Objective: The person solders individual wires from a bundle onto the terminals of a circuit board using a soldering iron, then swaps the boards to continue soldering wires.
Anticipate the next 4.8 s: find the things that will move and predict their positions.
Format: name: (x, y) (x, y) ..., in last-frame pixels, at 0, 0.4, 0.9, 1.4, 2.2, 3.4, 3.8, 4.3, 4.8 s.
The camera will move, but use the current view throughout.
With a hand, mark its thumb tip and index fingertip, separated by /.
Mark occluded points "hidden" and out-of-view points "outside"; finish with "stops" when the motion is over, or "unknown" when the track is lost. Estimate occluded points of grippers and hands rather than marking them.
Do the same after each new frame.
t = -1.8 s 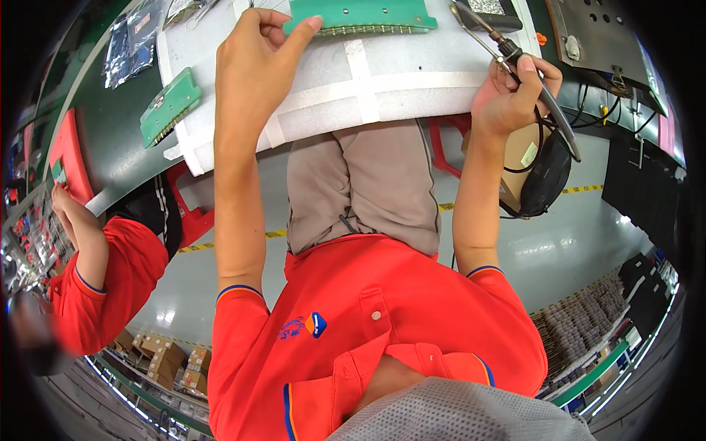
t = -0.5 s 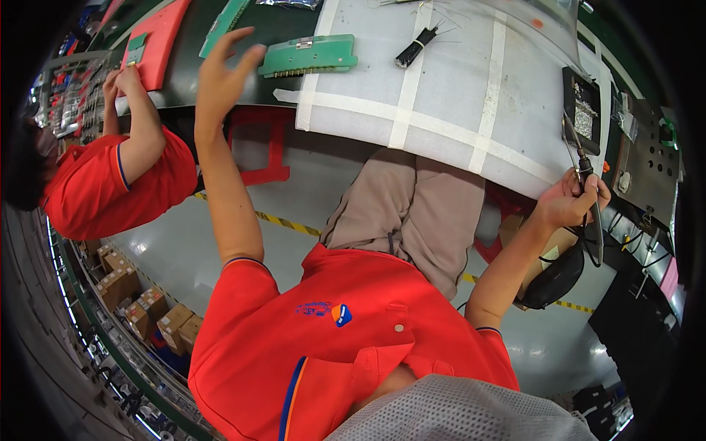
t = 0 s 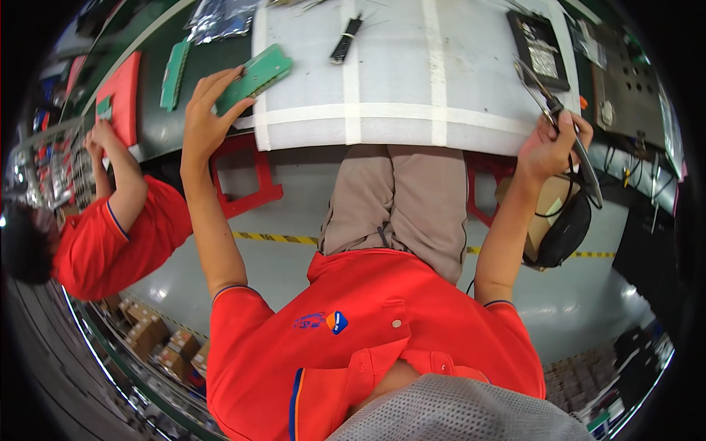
green circuit board: (254, 77) (363, 66) (447, 57) stops
gray soldering iron: (563, 121) (569, 127) (570, 122) (536, 104) (513, 91) (503, 93) (501, 92) (499, 92) (509, 109)
bundle of black wires: (345, 40) (345, 40) (353, 41) (361, 43) (368, 53) (382, 57) (384, 57) (376, 57) (360, 51)
left hand: (249, 99)/(242, 69) (345, 83)/(344, 48) (426, 45)/(414, 22) (375, 41)/(366, 34) (405, 55)/(401, 60) (405, 67)/(398, 60) (403, 67)/(395, 61) (402, 68)/(394, 60) (369, 57)/(363, 52)
right hand: (568, 114)/(571, 118) (567, 116)/(574, 120) (574, 118)/(576, 122) (531, 91)/(536, 85) (505, 78)/(505, 89) (489, 79)/(486, 86) (497, 82)/(504, 89) (493, 84)/(498, 89) (480, 81)/(482, 78)

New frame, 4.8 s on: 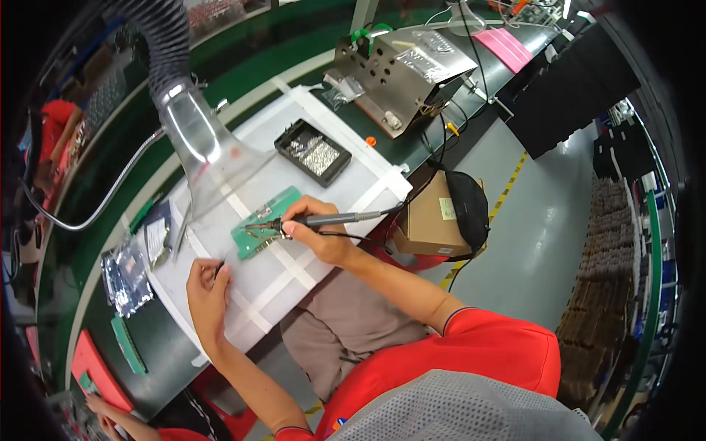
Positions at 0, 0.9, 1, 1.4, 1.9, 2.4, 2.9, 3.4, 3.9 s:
gray soldering iron: (318, 220) (285, 223) (286, 223) (285, 223) (286, 225) (286, 225) (286, 226) (286, 226) (306, 215)
bundle of black wires: (218, 268) (261, 259) (261, 261) (257, 264) (262, 269) (255, 265) (248, 264) (245, 267) (220, 270)
left hand: (226, 267)/(220, 266) (260, 256)/(264, 255) (261, 257)/(265, 255) (266, 259)/(267, 257) (266, 258)/(267, 256) (262, 255)/(263, 255) (258, 256)/(254, 252) (257, 259)/(248, 254) (232, 261)/(227, 257)
right hand: (286, 226)/(287, 221) (272, 252)/(262, 218) (272, 252)/(262, 218) (272, 251)/(263, 218) (273, 250)/(263, 219) (271, 251)/(263, 220) (271, 250)/(264, 219) (272, 249)/(264, 219) (280, 232)/(281, 210)

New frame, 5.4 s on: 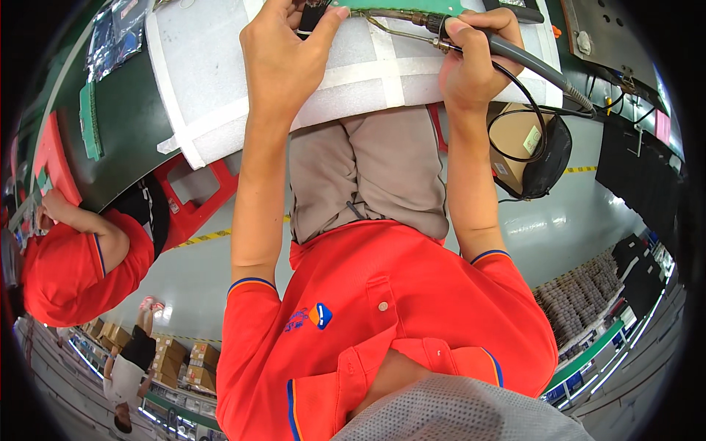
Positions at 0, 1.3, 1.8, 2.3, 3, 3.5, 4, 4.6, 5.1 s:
gray soldering iron: (469, 34) (482, 29) (477, 26) (507, 30) (502, 36) (480, 44) stops
bundle of black wires: (311, 17) (334, 38) (330, 40) (329, 43) (293, 32) (286, 32) stops
left hand: (350, 8)/outside (363, 28)/(363, 26) (363, 25)/(362, 26) (356, 43)/(348, 31) (328, 21)/(320, 27) (319, 17)/(311, 24) stops
right hand: (463, 22)/(473, 28) (426, 19)/outside (401, 16)/outside (450, 5)/outside (443, 15)/outside (505, 47)/(501, 45) (468, 25)/(479, 31) (497, 40)/(497, 40) (465, 26)/(477, 32)

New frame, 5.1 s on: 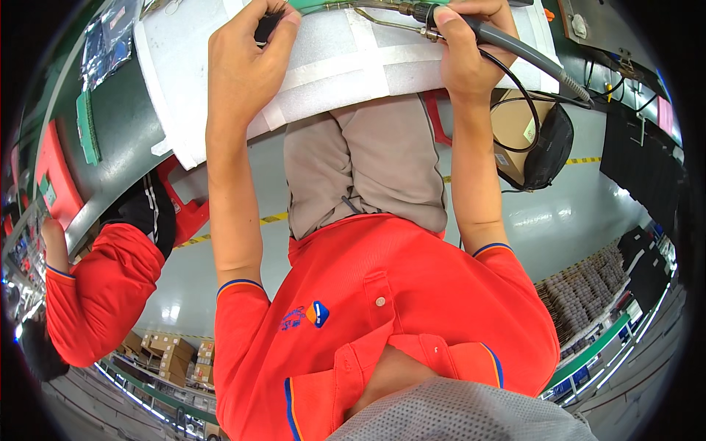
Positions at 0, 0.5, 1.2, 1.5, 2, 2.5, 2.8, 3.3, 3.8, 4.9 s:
gray soldering iron: (466, 23) (473, 22) (448, 7) (440, 9) (485, 28) (485, 33) (482, 31) (484, 32) (509, 36) (492, 35)
bundle of black wires: (266, 28) (245, 30) (352, 38) (322, 41) (289, 27) (306, 24) (306, 23) (306, 23) (254, 26) (328, 22)
left hand: (298, 12)/(291, 20) (278, 18)/(270, 13) (374, 31)/(370, 37) (346, 31)/(343, 36) (335, 6)/(330, 3) (336, 14)/(328, 14) (336, 13)/(328, 14) (334, 13)/(328, 13) (296, 8)/(292, 5) (351, 11)/(346, 10)
right hand: (446, 9)/(460, 15) (457, 5)/(467, 12) (393, 20)/outside (386, 23)/outside (470, 12)/(480, 11) (466, 23)/(475, 22) (459, 20)/(469, 20) (461, 20)/(472, 19) (484, 24)/(494, 22) (468, 22)/(479, 23)

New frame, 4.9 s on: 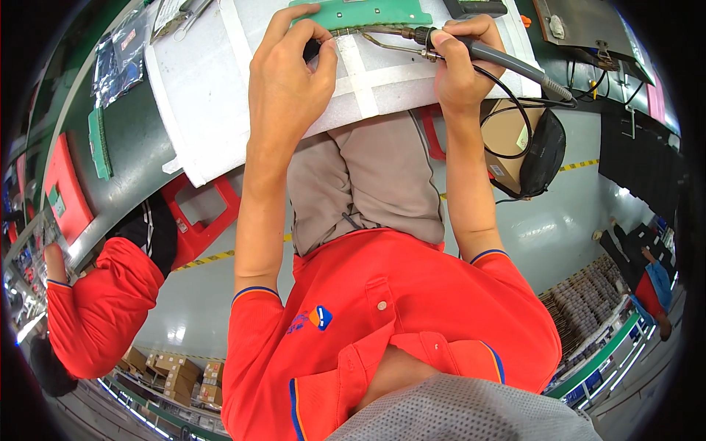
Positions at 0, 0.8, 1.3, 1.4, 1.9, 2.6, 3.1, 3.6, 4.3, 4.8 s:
gray soldering iron: (461, 45) (474, 56) (461, 40) (462, 41) (469, 39) (490, 57) (481, 54) (480, 54) (502, 66) (487, 55)
bundle of black wires: (311, 49) (308, 52) (351, 62) (360, 62) (353, 67) (345, 46) (348, 49) (346, 48) (361, 46) (365, 41)
left hand: (331, 38)/(326, 37) (328, 37)/(322, 32) (373, 60)/(366, 28) (380, 62)/(375, 35) (385, 58)/(376, 52) (371, 38)/(362, 36) (375, 41)/(366, 38) (374, 40)/(364, 37) (386, 39)/(378, 36) (388, 36)/(381, 32)
right hand: (438, 35)/(448, 35) (454, 47)/(464, 43) (405, 43)/(426, 3) (400, 42)/(420, 2) (411, 40)/outside (479, 46)/(487, 45) (470, 45)/(476, 48) (473, 46)/(480, 47) (493, 56)/(499, 55) (477, 43)/(484, 47)

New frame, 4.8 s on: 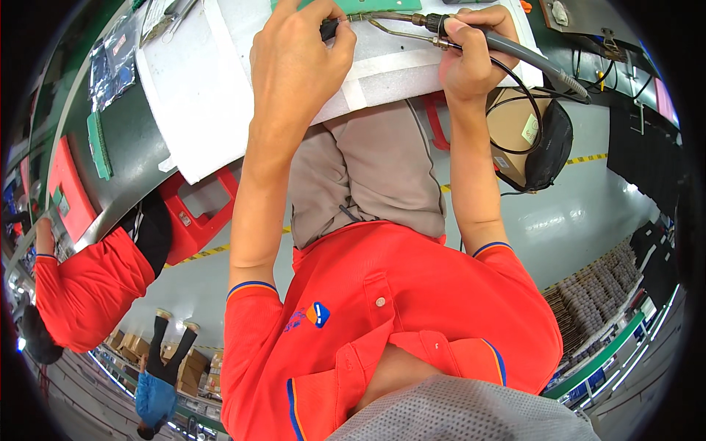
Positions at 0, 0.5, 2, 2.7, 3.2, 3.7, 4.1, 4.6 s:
green circuit board: (355, 6) (355, 6) outside (120, 152) (114, 156) stops
gray soldering iron: (470, 33) (462, 34) (471, 16) (471, 9) (470, 9) (468, 8) (462, 9) (467, 5)
bundle of black wires: (328, 29) (324, 34) (251, 25) (123, 202) (109, 205) (186, 74) (221, 50) (221, 50)
left hand: (353, 20)/(345, 17) (354, 24)/(346, 19) (283, 16)/(268, 17) (122, 189)/(128, 188) (110, 189)/(116, 190) (194, 79)/(183, 56) (216, 62)/(202, 40) outside
right hand: (458, 20)/(466, 24) (483, 35)/(487, 40) (484, 7)/(489, 14) (479, 3)/(484, 8) (476, 0)/(485, 5) outside/(482, 1) stops

